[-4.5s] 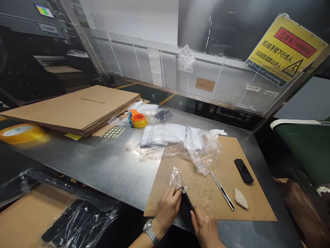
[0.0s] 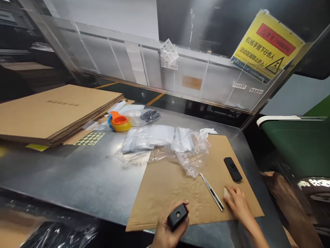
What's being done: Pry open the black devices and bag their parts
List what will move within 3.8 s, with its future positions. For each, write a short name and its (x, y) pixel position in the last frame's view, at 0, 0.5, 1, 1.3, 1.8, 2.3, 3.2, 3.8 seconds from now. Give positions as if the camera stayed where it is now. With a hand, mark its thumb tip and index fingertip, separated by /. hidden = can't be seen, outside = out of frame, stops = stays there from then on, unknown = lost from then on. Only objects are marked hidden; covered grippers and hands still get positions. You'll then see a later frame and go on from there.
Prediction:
black plastic casing: (177, 216) (175, 224) (173, 233) (172, 228) (174, 238) outside (169, 222) (170, 236)
beige wedge-shaped block: (227, 193) (174, 241) (182, 223) (185, 225) (179, 217) (179, 219) (187, 238) (183, 231)
left hand: (187, 217)/(186, 205) (186, 230)/(187, 236) (184, 242)/(187, 230) (171, 216)/(172, 188) (172, 203)/(185, 197) (178, 210)/(187, 217) (172, 200)/(173, 197) (164, 204)/(174, 196)
right hand: (227, 193)/(225, 187) (192, 246)/(180, 227) (185, 232)/(179, 211) (186, 234)/(183, 217) (188, 225)/(182, 210) (184, 224)/(176, 212) (192, 243)/(188, 222) (188, 235)/(184, 218)

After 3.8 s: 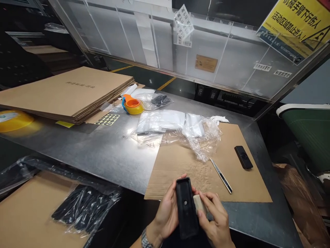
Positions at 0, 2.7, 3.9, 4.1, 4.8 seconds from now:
black plastic casing: (186, 207) (171, 187) (161, 190) (164, 189) (170, 189)
beige wedge-shaped block: (199, 205) (234, 174) stops
slim utility knife: (221, 176) (185, 223) (181, 221) (181, 218) (192, 214)
left hand: (179, 180)/(188, 175) (155, 170)/(166, 159) (136, 189)/(150, 167) (143, 183)/(153, 165) (155, 170)/(167, 160)
right hand: (202, 209)/(199, 195) (187, 225)/(181, 232) (189, 228)/(183, 214) (193, 225)/(184, 212) (198, 223)/(194, 206)

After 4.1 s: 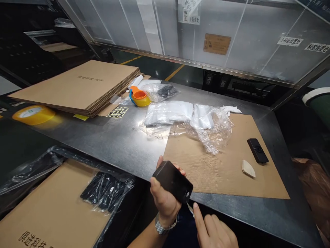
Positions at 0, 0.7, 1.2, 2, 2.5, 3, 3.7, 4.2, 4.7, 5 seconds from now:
black plastic casing: (173, 182) (180, 182) (180, 183) (182, 183) (183, 183) (195, 190) (206, 210) (199, 201) (201, 197) (203, 202)
slim utility knife: (192, 211) (204, 208) (202, 208) (206, 207) (204, 209) (208, 209) (219, 183) (225, 186) (215, 196) (220, 173)
left hand: (152, 176)/(162, 157) (164, 162)/(175, 152) (163, 164)/(175, 153) (168, 161)/(177, 153) (169, 165)/(178, 153) (189, 163)/(199, 165) (206, 178)/(216, 192) (195, 173)/(207, 179) (193, 170)/(200, 168) (199, 174)/(211, 186)
right hand: (204, 218)/(195, 205) (210, 217)/(205, 199) (208, 217)/(203, 200) (212, 214)/(206, 202) (205, 209)/(202, 224) (200, 211)/(207, 218) (207, 190)/(208, 184) (213, 187)/(213, 192) (205, 200)/(210, 207) (209, 179)/(212, 181)

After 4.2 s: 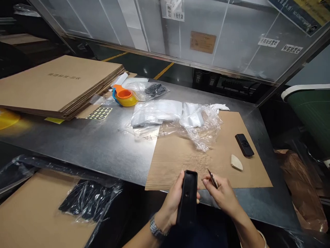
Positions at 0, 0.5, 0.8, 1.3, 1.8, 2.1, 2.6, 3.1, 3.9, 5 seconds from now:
black plastic casing: (188, 198) (189, 194) (191, 199) (186, 193) (187, 171) (190, 168) (190, 165) (190, 165) (190, 165) (191, 169)
slim utility knife: (213, 180) (204, 191) (208, 169) (219, 166) (227, 171) stops
small clear plastic bag: hidden hidden hidden hidden hidden hidden (198, 119) (194, 141) (193, 162) (179, 157)
left hand: (185, 171)/(197, 176) (182, 168)/(190, 166) (189, 172)/(201, 182) (184, 168)/(196, 182) (180, 154)/(188, 158) (189, 153)/(186, 147) (182, 155)/(181, 148) (191, 139)/(188, 131) (191, 156)/(191, 154) (171, 159)/(177, 154)
right hand: (202, 183)/(202, 188) (195, 197)/(200, 203) (198, 175)/(201, 177) (220, 168)/(219, 163) (202, 167)/(197, 170) (206, 144)/(202, 144) (197, 124)/(198, 121) (198, 143)/(197, 148) (199, 161)/(201, 167) (196, 172)/(197, 171)

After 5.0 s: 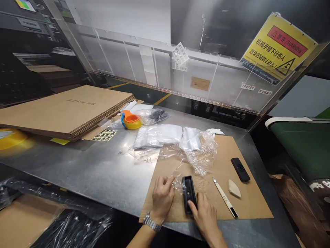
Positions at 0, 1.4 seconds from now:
small clear plastic bag: (178, 182) (186, 191)
left hand: (170, 184)/(176, 178) (185, 201)/(191, 204)
right hand: (194, 199)/(195, 198) (199, 194)/(199, 205)

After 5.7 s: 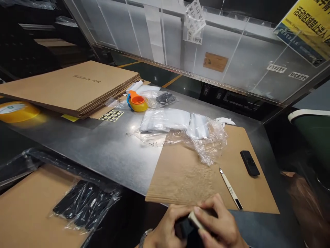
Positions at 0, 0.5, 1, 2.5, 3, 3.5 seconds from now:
black plastic casing: hidden (190, 236) (183, 238) (197, 196) (177, 191) (177, 185)
beige wedge-shaped block: (196, 221) (208, 240) hidden (219, 198) (173, 169) hidden
right hand: (196, 235)/(188, 215) (206, 241)/(203, 214) unknown

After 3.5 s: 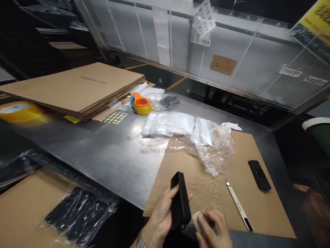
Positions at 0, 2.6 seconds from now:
black plastic casing: (180, 201) (181, 213)
left hand: (183, 186)/(181, 185) (172, 189)/(179, 178)

